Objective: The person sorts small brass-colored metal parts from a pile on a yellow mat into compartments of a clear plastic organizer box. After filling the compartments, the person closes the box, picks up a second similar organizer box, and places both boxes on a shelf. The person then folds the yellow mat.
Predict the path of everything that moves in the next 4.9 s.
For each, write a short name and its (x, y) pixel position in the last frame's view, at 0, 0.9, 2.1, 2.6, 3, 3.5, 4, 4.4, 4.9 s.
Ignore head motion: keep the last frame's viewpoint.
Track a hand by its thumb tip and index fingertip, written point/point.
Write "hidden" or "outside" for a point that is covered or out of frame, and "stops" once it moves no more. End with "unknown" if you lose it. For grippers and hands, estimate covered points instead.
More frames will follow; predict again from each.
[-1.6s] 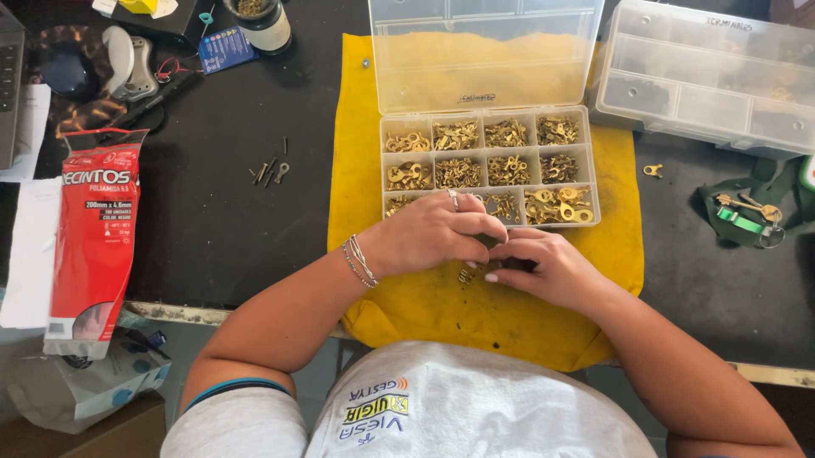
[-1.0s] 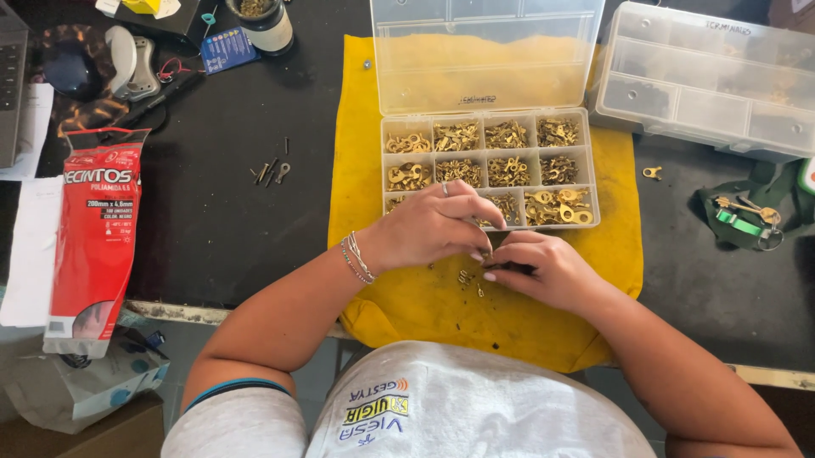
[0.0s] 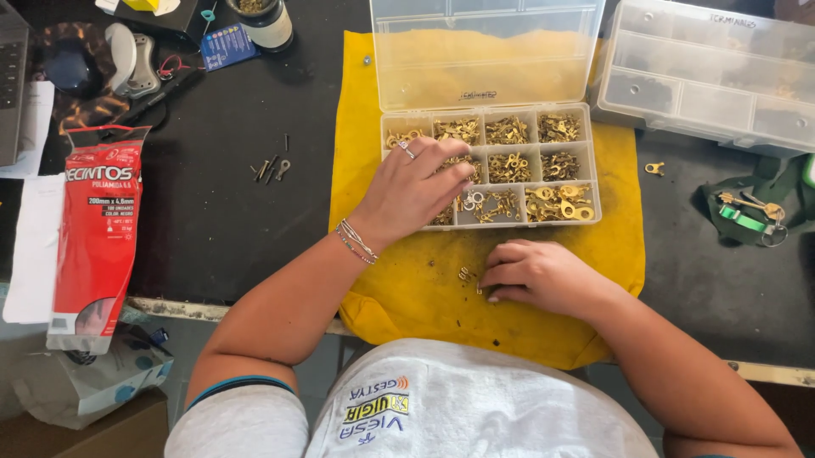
bunch of small brass parts: (466, 275) (466, 275) (466, 275) (466, 275) (466, 275) (466, 272) (478, 265) (501, 243) (492, 244)
left hand: (466, 180)/(472, 168) (487, 222)/(490, 209) (493, 233)/(491, 229) (465, 173)/(452, 160) (475, 210)/(460, 172) (476, 204)/(476, 166) (473, 195)/(478, 179) (493, 248)/(493, 230) (491, 251)/(491, 240)
right hand: (488, 299)/(484, 283) (494, 260)/(495, 253) (511, 251)/(509, 254) (490, 265)/(489, 263) (485, 271)/(483, 263) (477, 280)/(477, 263) (484, 271)/(484, 258) (509, 250)/(507, 235) (502, 256)/(499, 248)

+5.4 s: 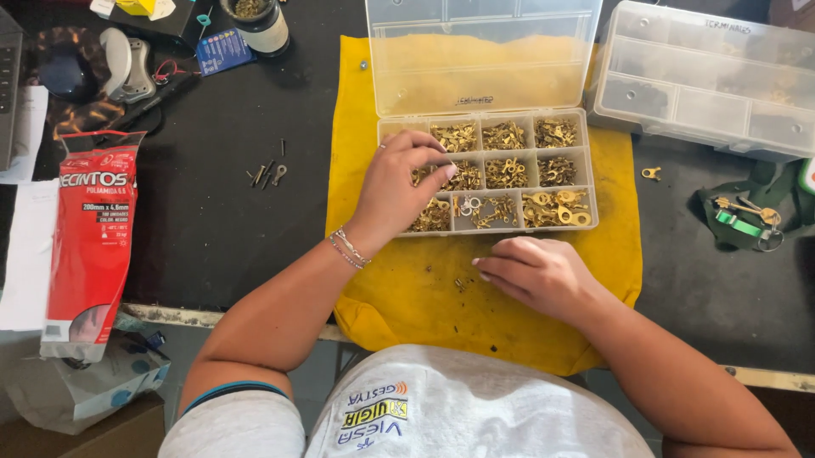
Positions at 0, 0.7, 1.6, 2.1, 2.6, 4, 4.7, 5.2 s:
bunch of small brass parts: (463, 282) (464, 283) (498, 239) (492, 223) hidden hidden hidden hidden
left hand: (451, 170)/(448, 165) (450, 173)/(458, 159) (485, 252)/(487, 233) (486, 221)/(482, 219) (474, 197)/(474, 191) (460, 189)/(461, 164) (453, 191)/(459, 166) (432, 189)/(434, 168)
right hand: (486, 271)/(482, 265) (469, 290)/(468, 278) (506, 247)/(507, 237) (505, 245)/(502, 231) (497, 258)/(494, 250) (589, 177)/(592, 171) (575, 202)/(603, 141) (577, 209)/(611, 143)

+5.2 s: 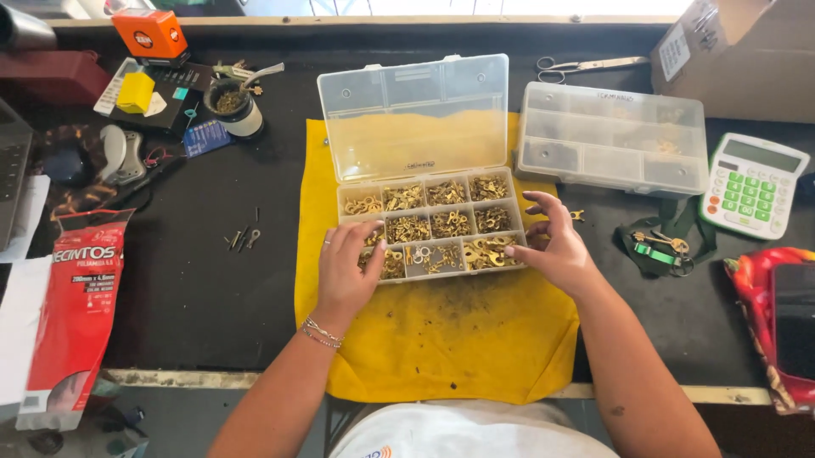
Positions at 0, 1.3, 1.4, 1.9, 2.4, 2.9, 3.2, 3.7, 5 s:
clear organizer box of brass terminals: (430, 220) (423, 220) (423, 220) (427, 221) (420, 213) (430, 226) (430, 228) (433, 228) (389, 173)
brass ring terminal: (577, 215) (562, 210) (548, 217) (526, 254) (559, 257) (541, 240) (503, 254) (520, 229) (503, 251)
left hand: (382, 244)/(382, 226) (341, 225)/(335, 203) (328, 216)/(316, 190) (319, 108)/(326, 110) (309, 170)/(339, 158) (357, 299)/(354, 244) (379, 292)/(379, 252) (410, 291)/(411, 228) (409, 235)/(416, 193)
right hand: (512, 252)/(533, 195) (571, 211)/(572, 208) (556, 220)/(560, 216) (530, 256)/(526, 244) (569, 251)/(564, 240) (549, 243)/(548, 233) (515, 252)/(514, 240) (528, 230)/(524, 220) (508, 255)/(502, 245)

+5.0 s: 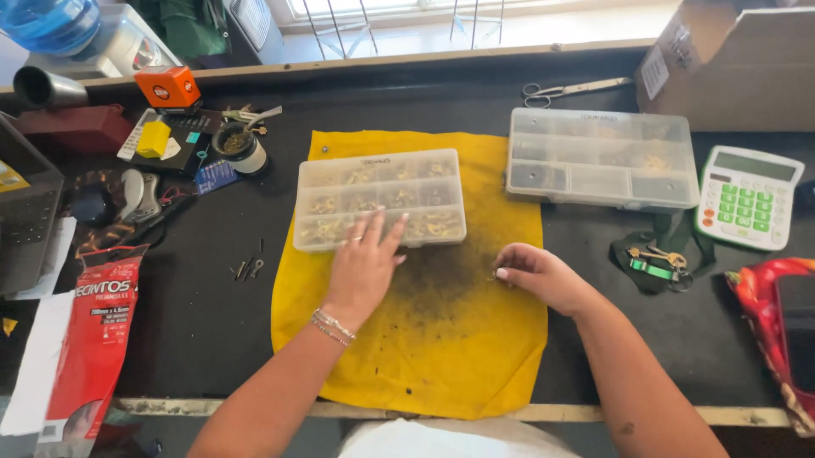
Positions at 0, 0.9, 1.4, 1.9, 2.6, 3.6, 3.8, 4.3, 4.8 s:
clear organizer box of brass and black parts: (601, 158) (604, 157) (489, 298) (448, 332) (449, 331) (443, 325) (443, 323) (442, 317) (435, 320)
brass ring terminal: (495, 271) (707, 213) (686, 195) (542, 243) (553, 313) (546, 311) (544, 311) (546, 311) (537, 313)
left hand: (402, 258)/(405, 218) (543, 150)/(541, 163) (387, 302)/(400, 296) (390, 382)/(343, 328) (400, 395)/(414, 373) (485, 397)/(499, 374) (484, 405)/(503, 384) (489, 413)/(507, 399) (387, 379)/(397, 358)
right hand: (500, 274)/(494, 265) (731, 208)/(734, 203) (701, 196)/(709, 195) (554, 243)/(554, 233) (562, 318)/(564, 314) (561, 315)/(562, 311) (558, 315)/(558, 311) (558, 316)/(559, 311) (550, 320)/(549, 314)

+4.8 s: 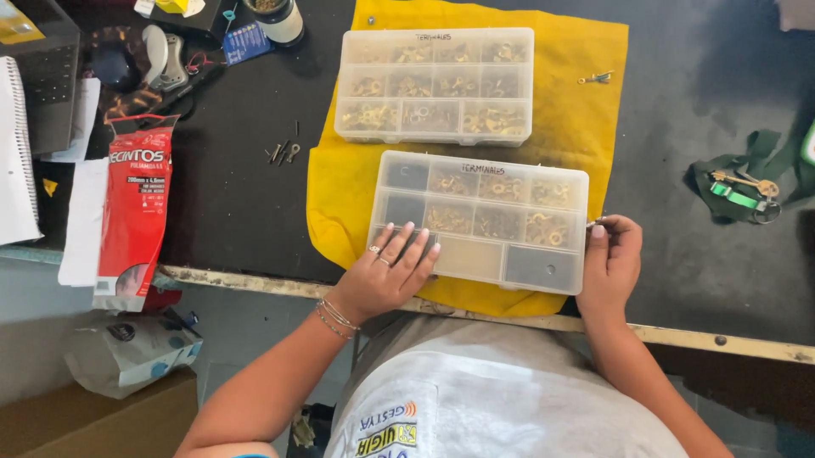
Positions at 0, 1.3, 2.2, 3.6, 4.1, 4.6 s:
clear organizer box of brass and black parts: (479, 221) (479, 205) (475, 194) (475, 221) stops
brass ring terminal: (592, 224) (579, 197) hidden hidden hidden hidden
left hand: (428, 270)/(440, 251) (445, 73)/(438, 27) (444, 75)/(438, 37) (407, 269)/(425, 262) (405, 269)/(424, 261) (420, 293)/(417, 252)
right hand: (607, 231)/(606, 225) (588, 203)/(591, 199) (626, 174)/(624, 156) (544, 291)/(540, 276) (543, 290)/(538, 274) (541, 293)/(546, 268)

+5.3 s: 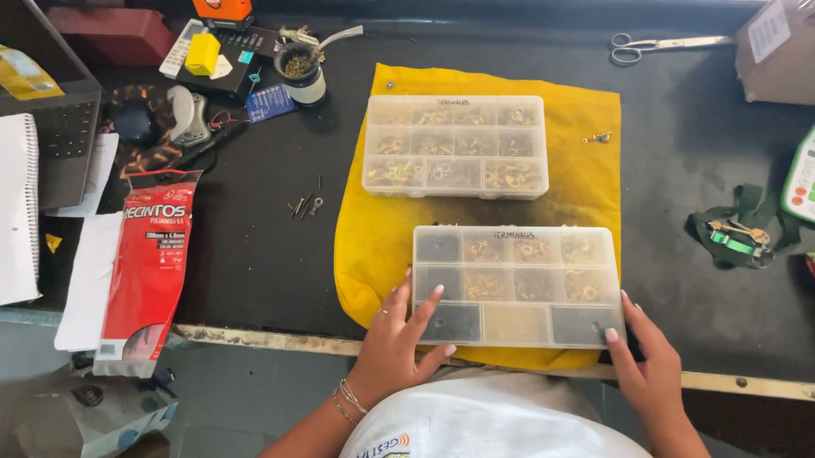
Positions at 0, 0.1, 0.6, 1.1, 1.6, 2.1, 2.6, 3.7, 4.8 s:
clear organizer box of brass terminals: (456, 145) (456, 145) (456, 145) (456, 145) (456, 145) (457, 147) (479, 151) (492, 162) (476, 153)
clear organizer box of brass and black parts: (517, 286) (515, 286) (517, 287) (516, 289) (517, 286) (514, 286) (512, 286) (498, 291) (541, 283)
left hand: (453, 347)/(442, 290) (450, 356)/(439, 297) (431, 351)/(413, 288) (429, 355)/(409, 292) (408, 270)/(380, 220) (385, 170)/(376, 165) (405, 170)/(404, 168) (421, 191)/(428, 196) (395, 185)/(401, 186)
right hand: (614, 334)/(622, 298) (614, 331)/(621, 296) (617, 324)/(610, 298) (597, 290)/(619, 247) (602, 300)/(604, 269) (608, 299)/(610, 268) (611, 300)/(612, 268) (585, 327)/(598, 263) (648, 309)/(642, 265)

